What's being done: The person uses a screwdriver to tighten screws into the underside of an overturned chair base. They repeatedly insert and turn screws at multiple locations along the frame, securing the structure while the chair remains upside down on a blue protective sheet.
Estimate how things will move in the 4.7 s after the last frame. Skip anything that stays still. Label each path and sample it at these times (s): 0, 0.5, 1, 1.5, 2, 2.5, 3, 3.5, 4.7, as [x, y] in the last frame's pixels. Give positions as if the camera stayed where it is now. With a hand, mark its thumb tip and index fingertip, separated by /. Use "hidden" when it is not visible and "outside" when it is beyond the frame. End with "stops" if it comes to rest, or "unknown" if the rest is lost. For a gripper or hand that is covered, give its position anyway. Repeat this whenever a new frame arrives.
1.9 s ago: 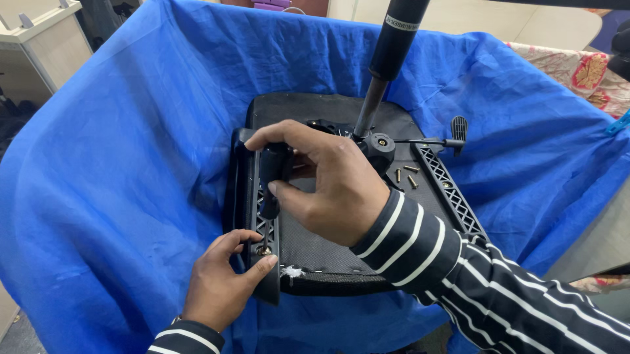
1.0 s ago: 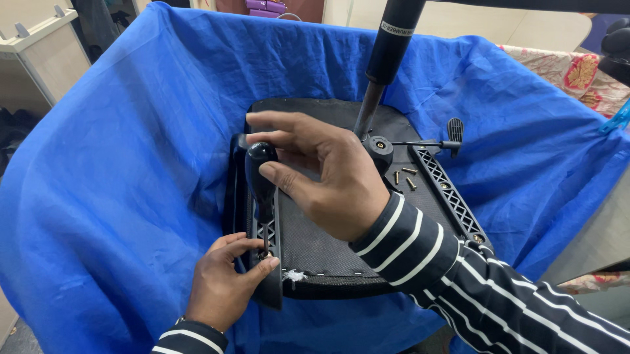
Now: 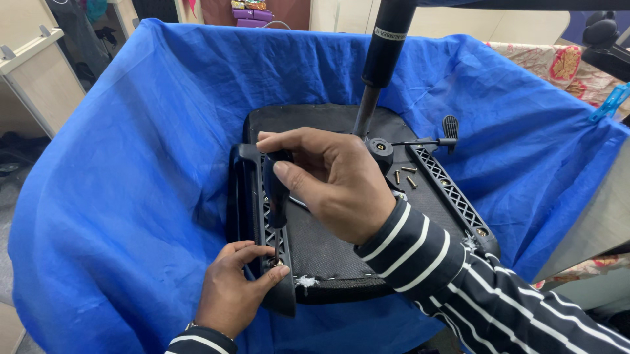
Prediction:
matte black-handled Phillips screwdriver: [278, 205] [282, 208] [282, 211] [297, 201] [299, 208] [295, 209] [281, 203] [287, 197] [285, 202]
left hand: [288, 267]/[271, 251] [287, 269]/[272, 249] [288, 269]/[272, 254] [289, 267]/[270, 256] [302, 292]/[278, 231] [312, 315]/[269, 222] [302, 316]/[267, 221] [302, 320]/[270, 224] [304, 316]/[270, 218]
right hand: [272, 169]/[262, 147] [271, 178]/[275, 149] [276, 175]/[266, 155] [288, 178]/[282, 153] [295, 185]/[292, 146] [290, 180]/[293, 152] [280, 177]/[277, 143] [290, 167]/[287, 128] [279, 176]/[276, 145]

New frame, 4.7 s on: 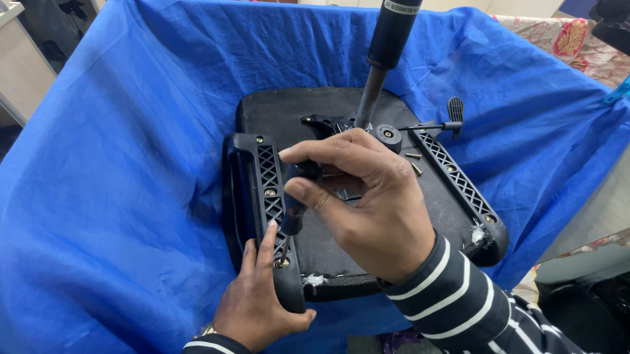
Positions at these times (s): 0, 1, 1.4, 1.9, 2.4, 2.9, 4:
matte black-handled Phillips screwdriver: [293, 212] [313, 200] [370, 185] [366, 200] [377, 209] stops
glossy black-handled flathead screwdriver: [362, 220] [362, 220] [362, 220] [362, 220] [362, 220] [374, 239] [353, 236]
left hand: [311, 317]/[270, 216] [312, 320]/[271, 217] [280, 260]/[275, 226] [282, 268]/[292, 261] [298, 266]/[294, 247] [287, 271]/[288, 256] [291, 263]/[284, 250]
right hand: [287, 185]/[282, 149] [311, 177]/[316, 144] [389, 182]/[408, 176] [372, 206]/[387, 184] [388, 236]/[404, 207] [420, 224]/[421, 235] [364, 260]/[376, 233]

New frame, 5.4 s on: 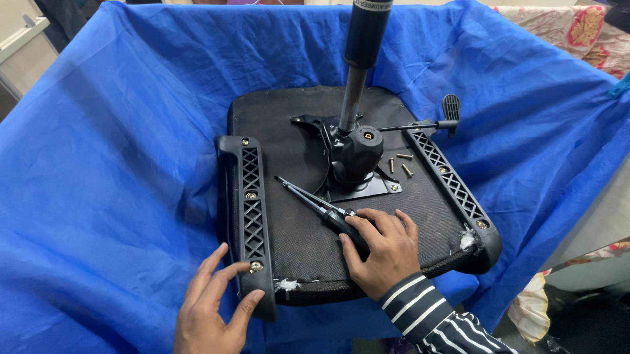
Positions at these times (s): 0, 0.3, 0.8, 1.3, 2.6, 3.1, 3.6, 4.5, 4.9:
left hand: [256, 295]/[244, 266] [269, 300]/[242, 258] [271, 294]/[247, 275] [274, 292]/[251, 264] [273, 289]/[249, 260] [268, 293]/[248, 265] [269, 291]/[247, 261] [265, 278]/[245, 255] [258, 267]/[249, 252]

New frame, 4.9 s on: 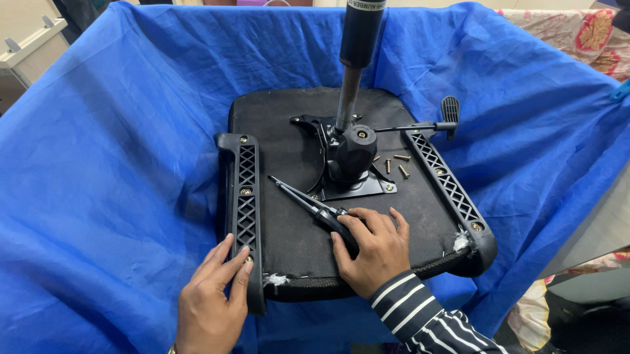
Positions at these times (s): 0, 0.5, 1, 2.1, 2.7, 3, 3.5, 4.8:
left hand: [249, 262]/[241, 248] [248, 267]/[238, 252] [252, 258]/[235, 255] [249, 257]/[243, 243] [246, 268]/[251, 249] [226, 275]/[246, 264] [243, 266]/[248, 257] [262, 259]/[241, 255]

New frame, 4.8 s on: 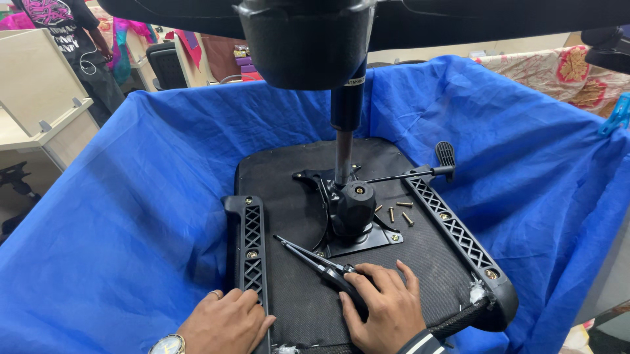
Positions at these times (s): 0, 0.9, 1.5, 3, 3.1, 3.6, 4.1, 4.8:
left hand: [272, 325]/[251, 322] [266, 338]/[262, 324] [277, 326]/[266, 314] [258, 338]/[257, 325] [269, 327]/[254, 326] [249, 339]/[264, 326] [266, 329]/[255, 319] [263, 327]/[254, 321]

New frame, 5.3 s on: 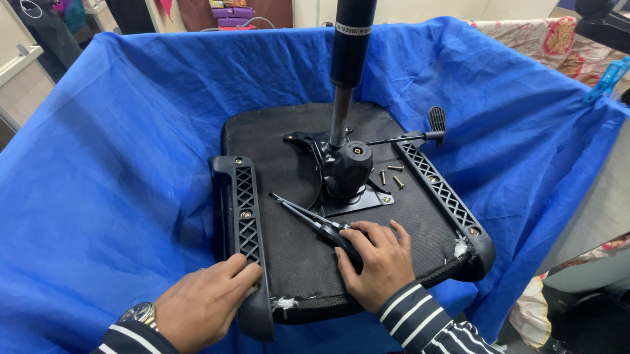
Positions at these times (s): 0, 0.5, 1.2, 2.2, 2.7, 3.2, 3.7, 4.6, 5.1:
matte black-handled Phillips screwdriver: [333, 224] [333, 224] [333, 224] [333, 224] [333, 224] [338, 214] [350, 220] [331, 229] [339, 228]
glossy black-handled flathead screwdriver: [327, 232] [327, 232] [327, 232] [327, 232] [327, 232] [327, 232] [327, 232] [331, 247] [349, 241]
left hand: [252, 293]/[256, 276] [267, 274]/[254, 273] [258, 288]/[252, 271] [239, 295]/[254, 284] [254, 299]/[232, 278] [295, 307]/[242, 234] [296, 302]/[249, 232] [287, 302]/[244, 237] [266, 285]/[257, 254]
right hand: [339, 253]/[345, 234] [340, 253]/[345, 234] [340, 253]/[345, 233] [341, 252]/[346, 233] [343, 250]/[348, 232] [354, 225]/[358, 214] [366, 199]/[378, 185] [347, 259]/[364, 234] [385, 237]/[382, 242]

